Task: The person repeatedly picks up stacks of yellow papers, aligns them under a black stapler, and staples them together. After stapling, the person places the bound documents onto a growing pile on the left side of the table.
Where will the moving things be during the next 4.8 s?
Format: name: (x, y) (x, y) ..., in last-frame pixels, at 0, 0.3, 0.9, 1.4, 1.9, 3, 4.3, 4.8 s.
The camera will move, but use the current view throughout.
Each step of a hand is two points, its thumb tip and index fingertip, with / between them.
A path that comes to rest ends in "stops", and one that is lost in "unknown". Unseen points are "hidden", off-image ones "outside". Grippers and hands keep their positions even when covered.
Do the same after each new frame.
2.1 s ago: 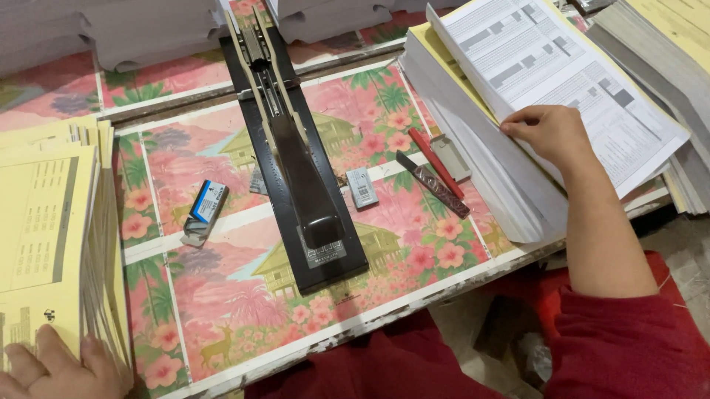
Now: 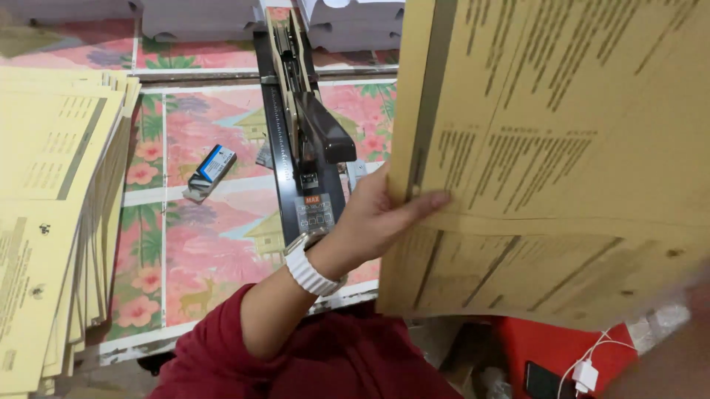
yellow-covered paper booklet: (549, 194) (410, 180) (356, 190) (336, 201) (231, 190) (318, 178) (298, 172) (239, 173)
black heavy-duty stapler: (308, 127) (308, 127) (308, 127) (308, 127) (308, 127) (308, 127) (293, 127) (292, 124)
left hand: (445, 199)/(448, 168) (296, 203)/(258, 148) (229, 214)/(185, 184) (238, 240)/(229, 220) (137, 286)/(139, 274) (272, 192)/(265, 190) (261, 190)/(259, 179) (197, 202)/(197, 197)
right hand: (697, 263)/(684, 247) (518, 226)/(532, 182) (470, 200)/(486, 169) (441, 207)/(449, 189) (382, 227)/(381, 217) (384, 186)/(390, 182) (236, 116)/(243, 87) (251, 128)/(251, 107)

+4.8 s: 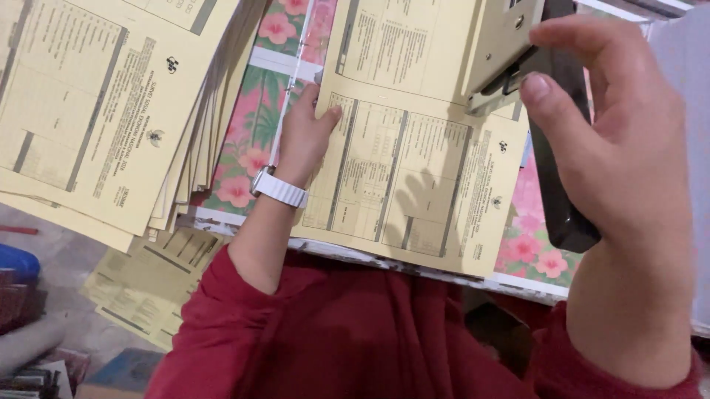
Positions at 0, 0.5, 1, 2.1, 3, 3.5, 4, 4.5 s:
yellow-covered paper booklet: (427, 111) (410, 98) (310, 139) (382, 79) stops
black heavy-duty stapler: (544, 72) (524, 66) (535, 93) stops
left hand: (336, 107)/(336, 99) (326, 120)/(325, 117) (245, 191)/(239, 174) (342, 208)/(350, 196) (340, 203)/(348, 194) (339, 203)/(345, 196) (661, 298)/(657, 248) (413, 202)/(375, 171)
right hand: (531, 76)/(544, 33) (455, 142)/(462, 116) (642, 152)/(674, 136) outside outside outside outside outside

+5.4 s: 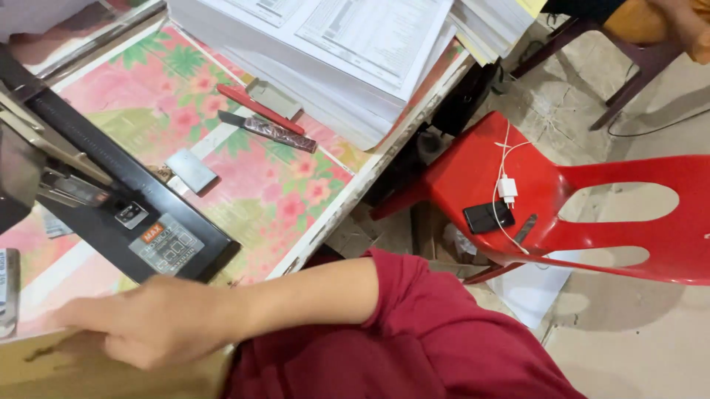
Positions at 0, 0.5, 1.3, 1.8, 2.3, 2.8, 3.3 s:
yellow-covered paper booklet: (100, 371) (102, 342) (135, 199) (142, 196) (126, 209) (98, 232) (73, 245)
black heavy-duty stapler: (61, 172) (61, 172) (61, 172) (61, 172) (21, 181) (9, 185) (5, 177)
right hand: (117, 340)/(57, 325) (209, 283)/(198, 276) (210, 160)/(208, 165) (226, 147)/(233, 150) outside outside outside

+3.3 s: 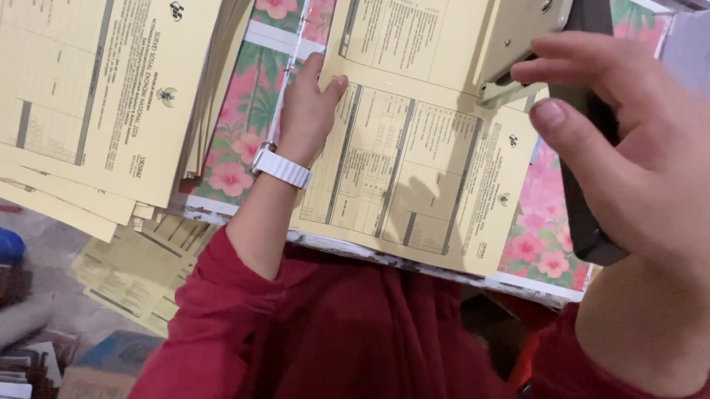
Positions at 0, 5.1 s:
yellow-covered paper booklet: (435, 98) outside
black heavy-duty stapler: (571, 61) (628, 59)
right hand: (546, 104)/(543, 47) outside

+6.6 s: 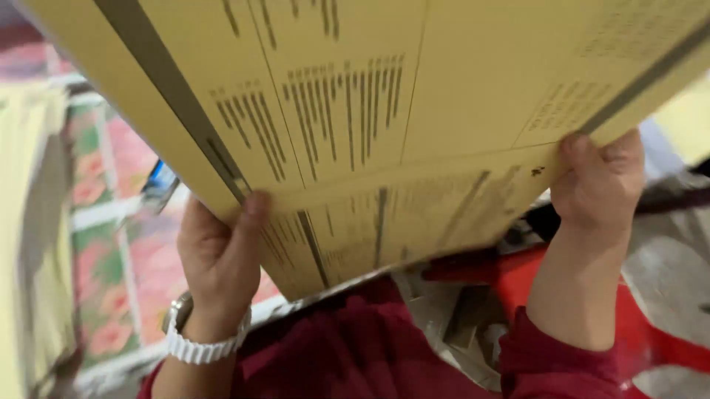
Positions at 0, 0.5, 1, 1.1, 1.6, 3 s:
yellow-covered paper booklet: (410, 161) (295, 186) (149, 240) (129, 257) (252, 196) (287, 156)
left hand: (255, 200)/(244, 171) (166, 247)/(151, 237) (25, 351)/(29, 354) (21, 360)/(38, 377) (175, 232)/(170, 223) (232, 185)/(231, 191)
right hand: (574, 137)/(589, 96) (431, 167)/(442, 144) (296, 200)/(296, 190) (260, 209)/(267, 206) (324, 177)/(327, 170) (268, 69)/(266, 67)

